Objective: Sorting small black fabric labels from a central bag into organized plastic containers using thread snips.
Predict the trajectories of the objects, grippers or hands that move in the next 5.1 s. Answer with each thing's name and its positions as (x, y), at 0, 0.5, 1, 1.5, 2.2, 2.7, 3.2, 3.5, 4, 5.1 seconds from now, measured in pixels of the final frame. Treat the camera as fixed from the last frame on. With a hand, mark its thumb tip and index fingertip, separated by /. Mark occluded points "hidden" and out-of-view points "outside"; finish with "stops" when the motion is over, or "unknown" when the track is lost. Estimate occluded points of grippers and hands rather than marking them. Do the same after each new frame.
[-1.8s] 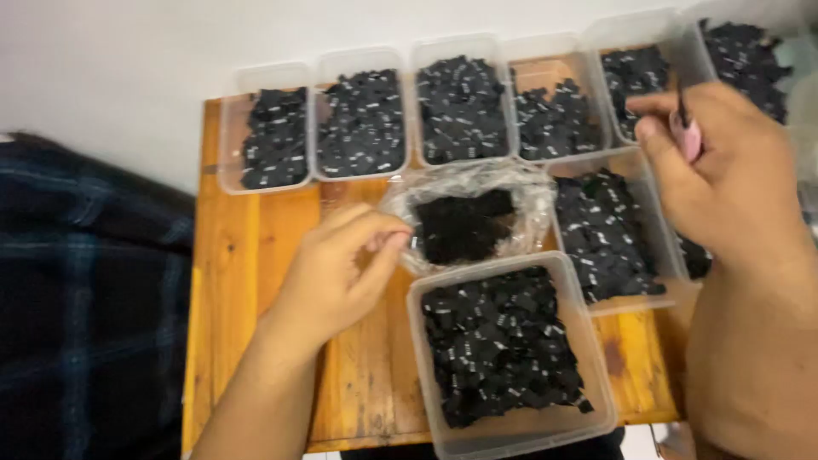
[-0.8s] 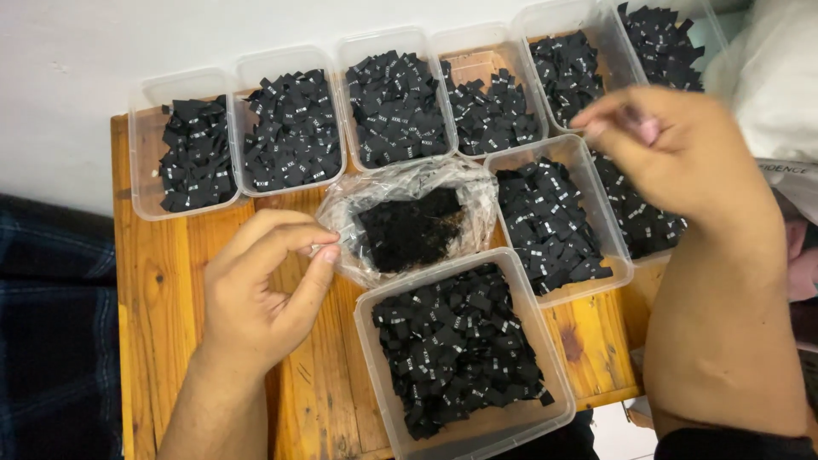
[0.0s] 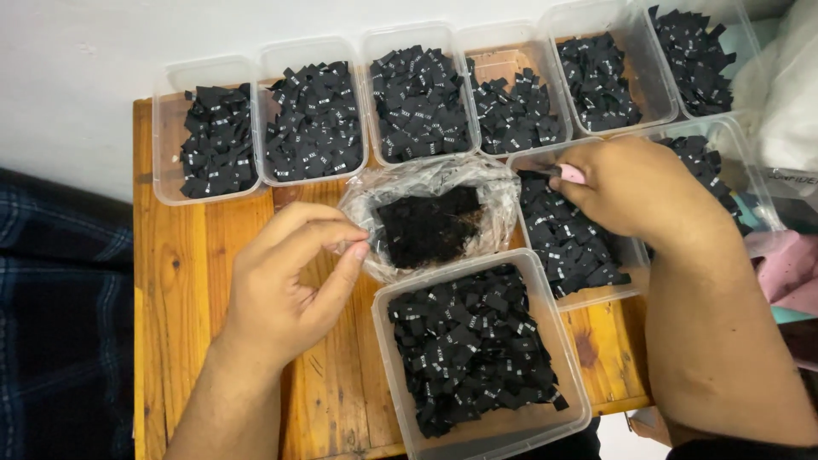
pink thread snips with black blades: (569, 172) (576, 169) (578, 175) (600, 170) (591, 168) (575, 184) (570, 183) (578, 178) (568, 187) (626, 148)
right hand: (559, 183)/(584, 191) (560, 179)/(582, 191) (567, 184)/(583, 189) (557, 182)/(542, 200) (579, 175)/(569, 171) (591, 194)/(583, 204) (573, 187)/(568, 196) (562, 187)/(557, 177) (584, 193)/(552, 199) (580, 158)/(580, 175)

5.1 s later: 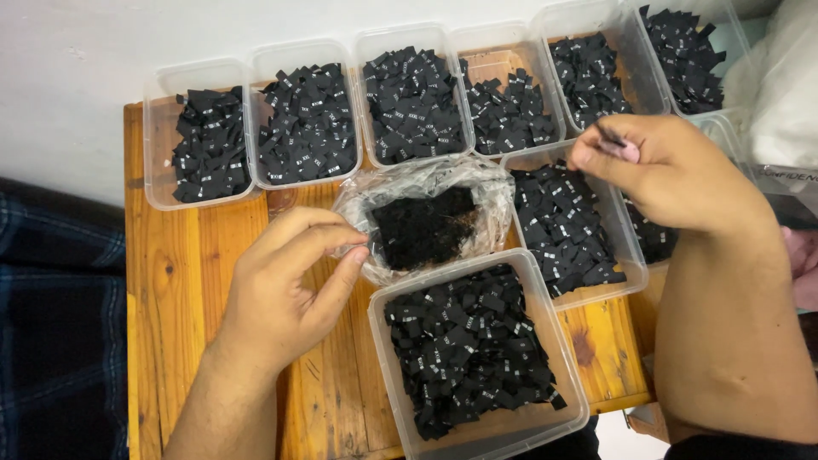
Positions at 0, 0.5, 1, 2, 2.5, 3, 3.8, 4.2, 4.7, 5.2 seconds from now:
pink thread snips with black blades: (620, 147) (663, 160) (598, 199) (567, 206) (586, 200) (561, 211) (536, 198) (534, 238) (620, 184) (585, 192)
small black fabric label: hidden hidden hidden hidden (511, 256) (485, 248) (453, 244) (470, 255) hidden hidden
left hand: (361, 248)/(365, 240) (371, 270)/(387, 253) (450, 300)/(455, 296) (426, 290)/(430, 286) (470, 293)/(462, 254) (476, 258)/(481, 252) (449, 254)/(451, 245) (463, 264)/(468, 262) (483, 289)/(481, 283) (461, 342)/(466, 352)
right hand: (574, 158)/(574, 174) (590, 167)/(603, 56) (585, 227)/(575, 205) (567, 234)/(560, 218) (525, 234)/(564, 209) (499, 239)/(518, 216) (495, 205)/(482, 167) (474, 264)/(470, 252) (590, 214)/(589, 213) (576, 216)/(560, 199)

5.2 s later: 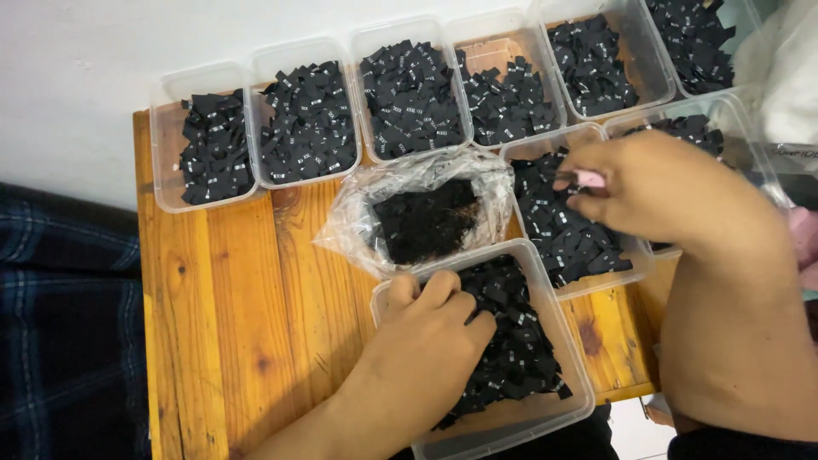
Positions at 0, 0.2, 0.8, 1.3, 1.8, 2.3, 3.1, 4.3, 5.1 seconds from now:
pink thread snips with black blades: (585, 180) (566, 190) (570, 200) (536, 268) (519, 258) (535, 241) (534, 256) (532, 230) (540, 224)
small black fabric label: hidden hidden (478, 278) (485, 275) (460, 269) (458, 267) (469, 290) (459, 253) (463, 249)
left hand: (462, 335)/(468, 345) (458, 328)/(477, 332) (469, 287)/(477, 258) (461, 282)/(469, 253) (437, 264)/(447, 240) (450, 277)/(427, 232) (471, 303)/(461, 265) (449, 269)/(453, 265) (449, 267)/(453, 263)
right hand: (577, 206)/(561, 189) (566, 215)/(540, 190) (529, 218)/(522, 211) (504, 296)/(503, 291) (477, 283)/(481, 279) (483, 274)/(499, 269) (484, 290)/(473, 282) (473, 255)/(473, 247) (479, 243)/(483, 237)

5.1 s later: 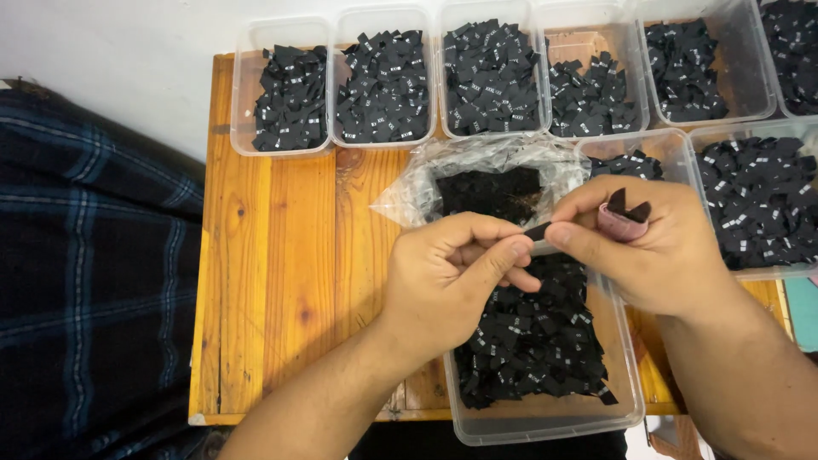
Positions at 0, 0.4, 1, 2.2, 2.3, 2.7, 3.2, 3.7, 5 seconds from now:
pink thread snips with black blades: (622, 220) (640, 207) (629, 214) (541, 231) (537, 230) stops
small black fabric label: (537, 233) (544, 222) (527, 228) (493, 212) (493, 215) (485, 216) (489, 218) (491, 217) (503, 222)
left hand: (525, 247)/(528, 244) (504, 228)/(513, 215) (522, 244)/(521, 242) (486, 219)/(492, 211) (488, 221)/(497, 213) (498, 225)/(496, 211) (500, 229)/(498, 214) (499, 229)/(498, 216) (499, 229)/(505, 217)
right hand: (551, 230)/(556, 225) (565, 215)/(570, 212) (567, 219)/(560, 218) (544, 245)/(534, 239) (540, 243)/(527, 244) (533, 242)/(524, 234) stops

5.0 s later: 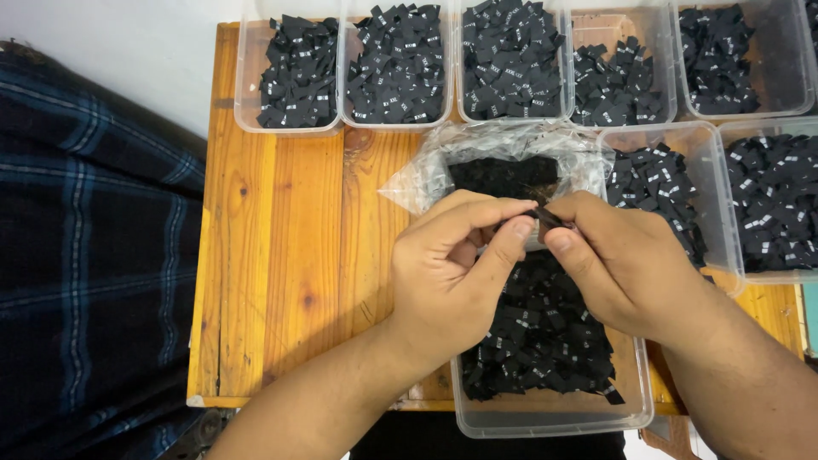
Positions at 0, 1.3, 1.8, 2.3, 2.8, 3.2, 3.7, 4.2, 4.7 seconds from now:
pink thread snips with black blades: (555, 221) (551, 224) (551, 224) (552, 227) (551, 226) (561, 220) (552, 228) (554, 226) (584, 225)
left hand: (523, 220)/(530, 208) (523, 225)/(530, 218) (524, 224)/(530, 223) (529, 227)/(534, 233) (529, 227)/(532, 236) (527, 224)/(533, 224) (531, 228)/(537, 231) (532, 228)/(536, 237) (517, 219)/(526, 205)
right hand: (558, 236)/(546, 229) (555, 240)/(542, 231) (555, 239)/(542, 232) (554, 242)/(540, 233) (555, 240)/(545, 242) (565, 236)/(556, 229) (554, 242)/(545, 235) (556, 242)/(544, 233) (558, 238)/(562, 193)

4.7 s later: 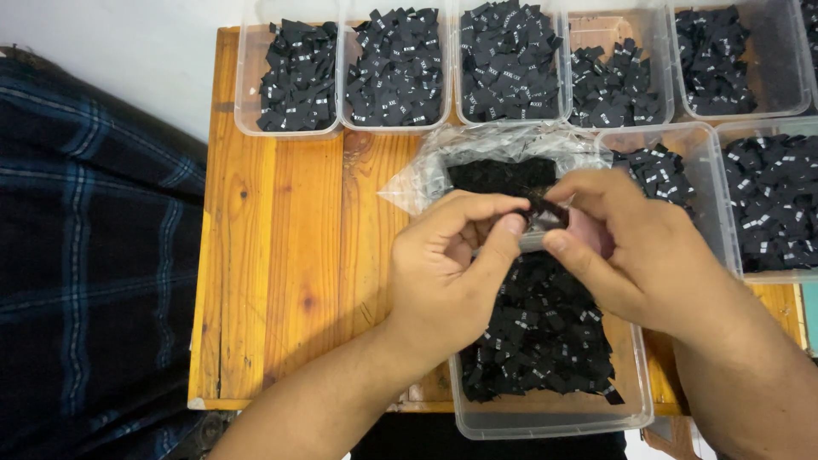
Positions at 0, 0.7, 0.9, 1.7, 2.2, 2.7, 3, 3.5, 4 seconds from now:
pink thread snips with black blades: (582, 226) (606, 221) (617, 227) (596, 289) (584, 220) (594, 214) (609, 203) (552, 239) (553, 206)
small black fabric label: (524, 212) (511, 204) (524, 220) (535, 228) hidden hidden hidden hidden hidden
left hand: (515, 220)/(524, 207) (504, 215)/(498, 190) (519, 230)/(521, 206) (518, 237)/(529, 213) (369, 116)/(363, 108) (365, 119)/(376, 92) (391, 126)/(410, 116) (529, 233)/(532, 221) (498, 208)/(504, 199)
right hand: (555, 240)/(560, 194) (563, 234)/(564, 168) (555, 235)/(557, 202) (553, 238)/(546, 244) (555, 230)/(563, 199) (573, 220)/(556, 184) (598, 204)/(581, 200) (536, 254)/(531, 262) (575, 211)/(580, 187)

